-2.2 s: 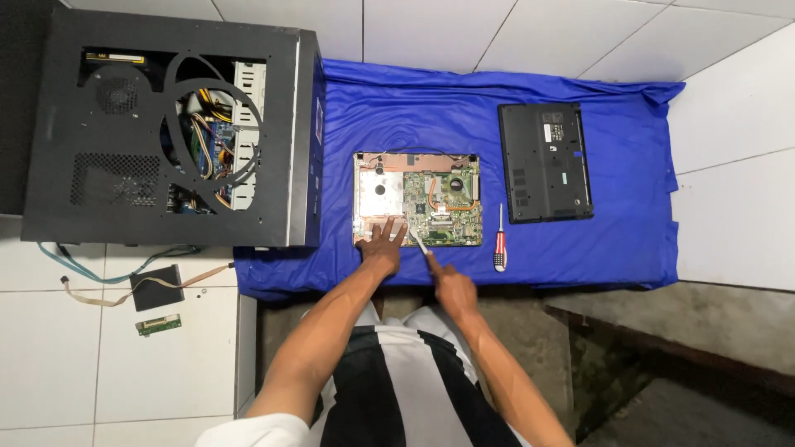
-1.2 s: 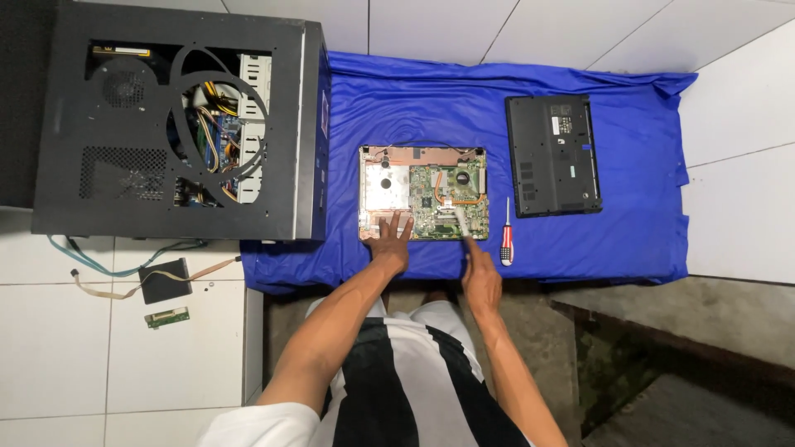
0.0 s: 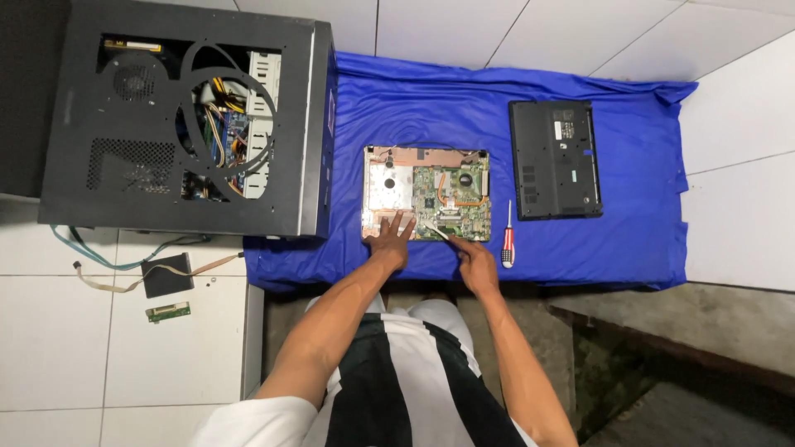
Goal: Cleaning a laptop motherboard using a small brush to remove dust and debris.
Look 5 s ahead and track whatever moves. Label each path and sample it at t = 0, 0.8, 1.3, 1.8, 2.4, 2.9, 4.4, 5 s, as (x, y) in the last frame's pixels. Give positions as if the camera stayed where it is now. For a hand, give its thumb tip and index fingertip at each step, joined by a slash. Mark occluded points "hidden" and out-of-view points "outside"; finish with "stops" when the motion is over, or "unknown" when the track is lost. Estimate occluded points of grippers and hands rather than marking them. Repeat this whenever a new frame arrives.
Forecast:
white and pink toothbrush: (447, 238) (478, 243) (471, 232) (452, 232) (448, 228) (459, 247) (487, 222) (486, 230)
right hand: (467, 253)/(450, 235) (489, 262)/(477, 245) (478, 259)/(470, 238) (467, 254)/(452, 235) (464, 247)/(450, 231) (477, 262)/(463, 245) (506, 237)/(491, 222) (501, 253)/(489, 235)

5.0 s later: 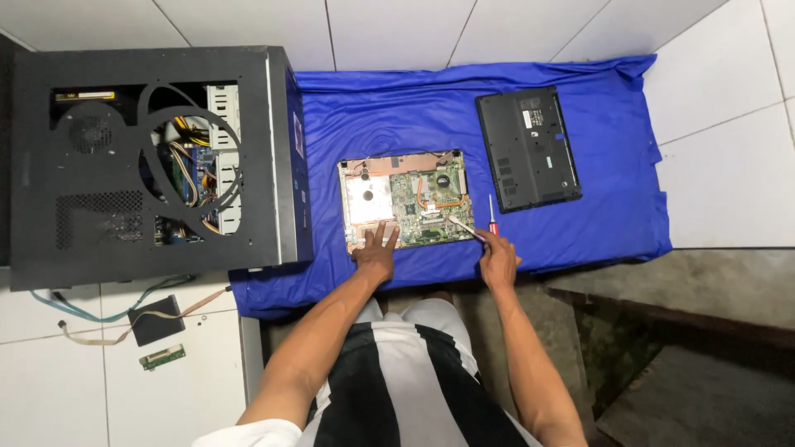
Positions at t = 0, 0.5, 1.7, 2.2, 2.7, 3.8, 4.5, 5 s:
white and pink toothbrush: (470, 230) (424, 229) (368, 222) stops
red-handled screwdriver: (493, 226) (493, 226) (502, 211) (507, 210) (509, 218) (479, 226) (473, 228) (470, 231)
left hand: (380, 266)/(397, 233) (421, 237)/(420, 230) (411, 265)/(415, 227) stops
right hand: (488, 251)/(474, 234) (431, 241)/(432, 230) (484, 196)/(490, 190) (478, 200)/(482, 192) (465, 213)/(456, 195) (450, 215)/(455, 202) stops

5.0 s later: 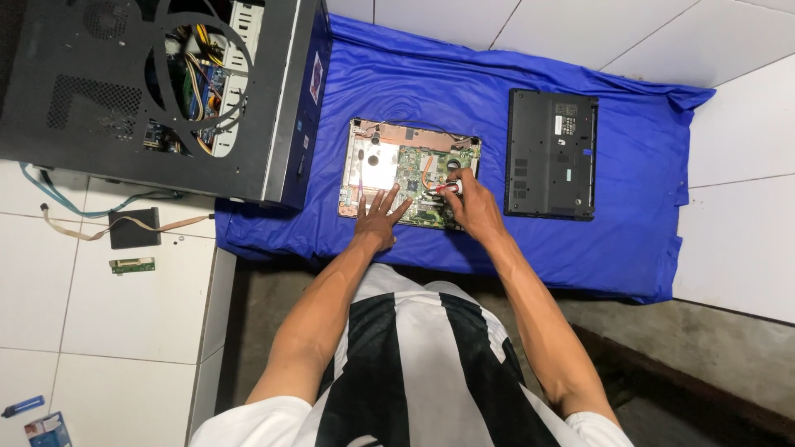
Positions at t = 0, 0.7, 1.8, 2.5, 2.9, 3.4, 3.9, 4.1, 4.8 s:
red-handled screwdriver: (443, 189) (429, 189) (432, 176) (443, 169) (440, 167) (448, 163) (439, 171) (433, 165) (503, 181)
left hand: (393, 239)/(408, 200) (393, 239)/(409, 200) (394, 238)/(409, 200) (393, 238)/(408, 199) (393, 238)/(409, 200) (394, 238)/(409, 200) (394, 238)/(409, 199) (396, 237)/(410, 198) (383, 211)/(386, 201)
right hand: (442, 194)/(451, 180) (437, 197)/(439, 178) (441, 175)/(455, 166) (453, 171)/(463, 157) (448, 166)/(450, 136) (450, 164)/(446, 144) (444, 178)/(452, 158) (443, 176)/(448, 153) (506, 205)/(510, 200)

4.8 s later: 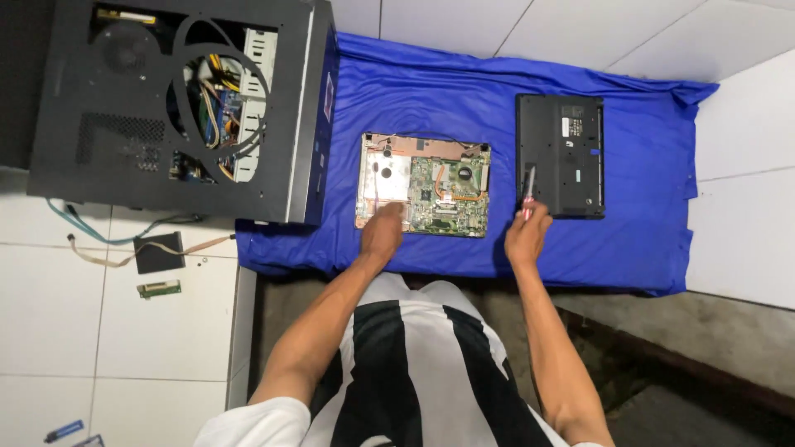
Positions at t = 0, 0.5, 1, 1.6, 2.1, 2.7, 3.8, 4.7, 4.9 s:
white and pink toothbrush: (375, 191) (380, 194) (487, 201) (489, 192) (490, 182) (476, 178) (457, 159) (412, 159) (409, 157)
red-handled screwdriver: (528, 202) (499, 214) (490, 219) stops
left hand: (397, 222)/(400, 212) (386, 225)/(377, 218) (431, 250)/(440, 224) (407, 253)/(430, 218) (406, 252)/(428, 218) (408, 252)/(428, 217) (408, 252)/(427, 218) (369, 243)/(367, 203) (369, 248)/(366, 207)
right hand: (518, 210)/(522, 205) (474, 239)/(476, 225) (481, 218)/(481, 211) (487, 208)/(490, 197) (486, 200)/(491, 189) (485, 189)/(478, 174) (467, 176)/(450, 164) (425, 188)/(410, 166) (423, 185)/(406, 164)

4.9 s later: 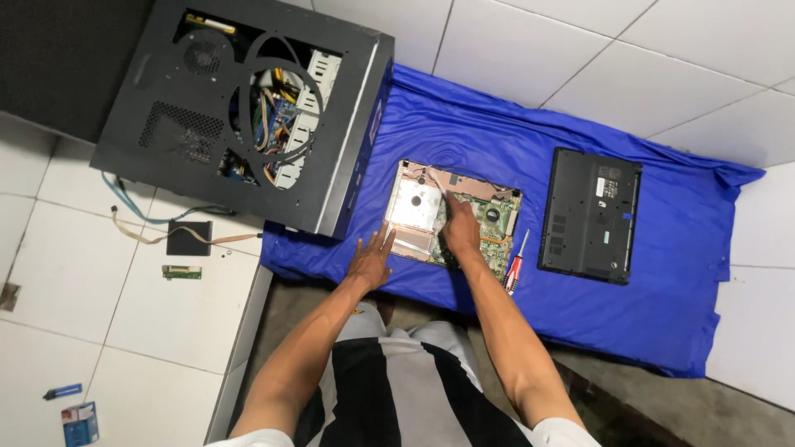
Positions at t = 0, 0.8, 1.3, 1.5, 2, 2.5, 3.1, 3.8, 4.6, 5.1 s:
white and pink toothbrush: (443, 191) (411, 228) (415, 246) (400, 243) (386, 250) (381, 254) (411, 266) (446, 276) (480, 282) (501, 297)
left hand: (388, 271)/(393, 232) (385, 276)/(386, 235) (382, 274)/(382, 237) (382, 275)/(381, 238) (380, 267)/(381, 242) (377, 252)/(380, 239) (374, 251)/(385, 239) (377, 261)/(387, 237) (394, 272)/(410, 242) (398, 282)/(419, 249)
right hand: (452, 221)/(439, 197) (432, 244)/(414, 227) (434, 270)/(416, 252) (423, 269)/(407, 247) (396, 282)/(388, 255) (382, 293)/(388, 261) (420, 281)/(417, 267) (463, 303)/(450, 279) (495, 297)/(489, 283) (510, 313)/(506, 301)

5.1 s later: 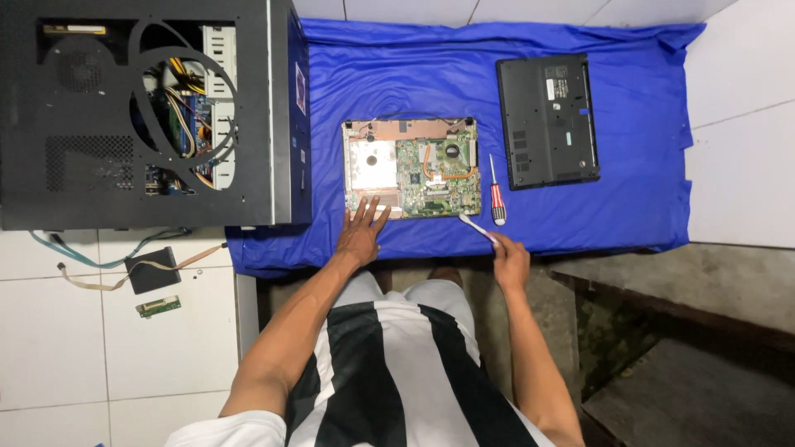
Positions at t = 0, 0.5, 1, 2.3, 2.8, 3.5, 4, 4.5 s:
white and pink toothbrush: (482, 231) (448, 228) (431, 227) (429, 221) (431, 226) (434, 229) (429, 223) (434, 230)
left hand: (377, 247)/(388, 209) (377, 249)/(389, 209) (397, 214)/(396, 208) (387, 212)/(382, 209) (389, 206)/(385, 208) (384, 209)/(386, 202) (396, 205)/(395, 203) (377, 213)/(378, 206)
right hand: (494, 243)/(487, 233) (463, 238)/(455, 229) (452, 234)/(444, 226) (448, 230)/(441, 221) (449, 235)/(442, 227) (451, 240)/(446, 233) stops

